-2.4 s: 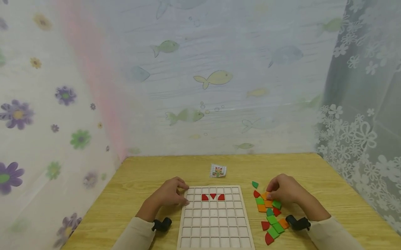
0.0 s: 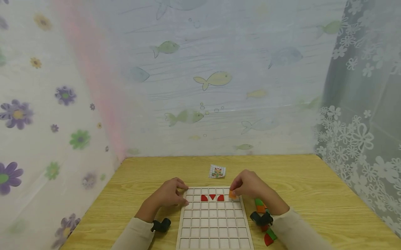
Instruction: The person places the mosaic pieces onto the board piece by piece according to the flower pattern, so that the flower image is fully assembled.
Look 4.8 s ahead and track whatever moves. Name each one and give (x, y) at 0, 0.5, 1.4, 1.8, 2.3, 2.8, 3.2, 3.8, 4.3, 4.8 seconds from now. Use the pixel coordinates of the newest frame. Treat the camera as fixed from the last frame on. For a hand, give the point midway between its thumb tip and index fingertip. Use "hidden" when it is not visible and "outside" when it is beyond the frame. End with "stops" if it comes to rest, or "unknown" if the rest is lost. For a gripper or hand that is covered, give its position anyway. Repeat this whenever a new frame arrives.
orange square mosaic tile: (232, 194) (227, 198) (221, 202) stops
right hand: (230, 193) (225, 196) (218, 200) (218, 202) (218, 203) (218, 203) (218, 203) (230, 196) (251, 189) (261, 194)

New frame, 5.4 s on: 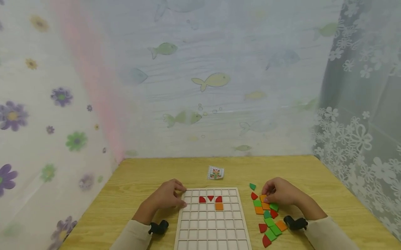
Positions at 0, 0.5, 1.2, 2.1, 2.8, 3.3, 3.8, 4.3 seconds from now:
orange square mosaic tile: (263, 199) (263, 197) (258, 196) (243, 197) (234, 198) (226, 196) (219, 197) (213, 200)
right hand: (261, 199) (261, 196) (256, 194) (242, 194) (232, 195) (224, 193) (218, 194) (211, 197)

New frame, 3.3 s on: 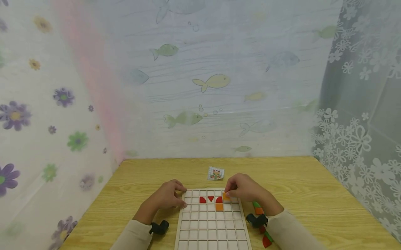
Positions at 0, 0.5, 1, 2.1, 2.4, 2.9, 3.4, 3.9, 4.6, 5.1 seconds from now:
orange square mosaic tile: (226, 197) (219, 197) (214, 200) (211, 204) (211, 207) stops
right hand: (224, 194) (218, 194) (212, 198) (209, 202) (209, 204) (209, 205) (209, 206) (209, 204) (219, 199) (233, 198)

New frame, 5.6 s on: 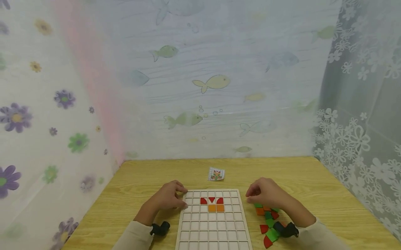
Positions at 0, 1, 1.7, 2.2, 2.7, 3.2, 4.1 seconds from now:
orange square mosaic tile: (267, 208) (267, 208) (267, 207) (265, 204) (253, 199) (238, 197) (221, 198)
right hand: (244, 199) (263, 207) (265, 207) (263, 203) (250, 197) (236, 194) (219, 196)

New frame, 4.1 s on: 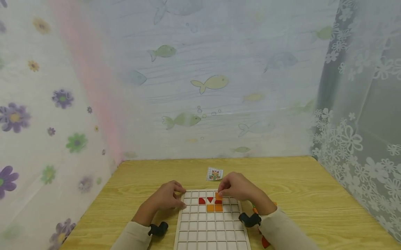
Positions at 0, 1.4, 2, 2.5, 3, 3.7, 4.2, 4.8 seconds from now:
orange square mosaic tile: (219, 197) (203, 204) (203, 207) stops
right hand: (217, 195) (202, 202) (202, 204) (202, 206) (202, 207) (202, 210) (203, 207) (219, 197)

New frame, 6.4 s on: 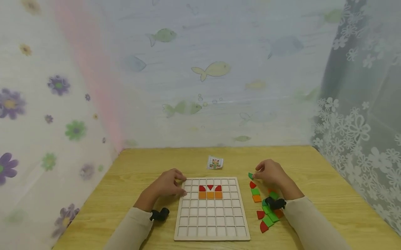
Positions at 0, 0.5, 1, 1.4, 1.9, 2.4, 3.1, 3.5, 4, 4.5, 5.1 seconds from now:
dark green quarter-circle mosaic tile: (251, 176) (251, 176) (252, 175) (254, 174) (251, 174) (245, 178) (235, 186) (231, 191) (226, 195) (223, 199) (220, 202)
right hand: (252, 174) (250, 177) (251, 177) (253, 174) (248, 173) (243, 176) (234, 183) (230, 187) (224, 191) (221, 195) (219, 199)

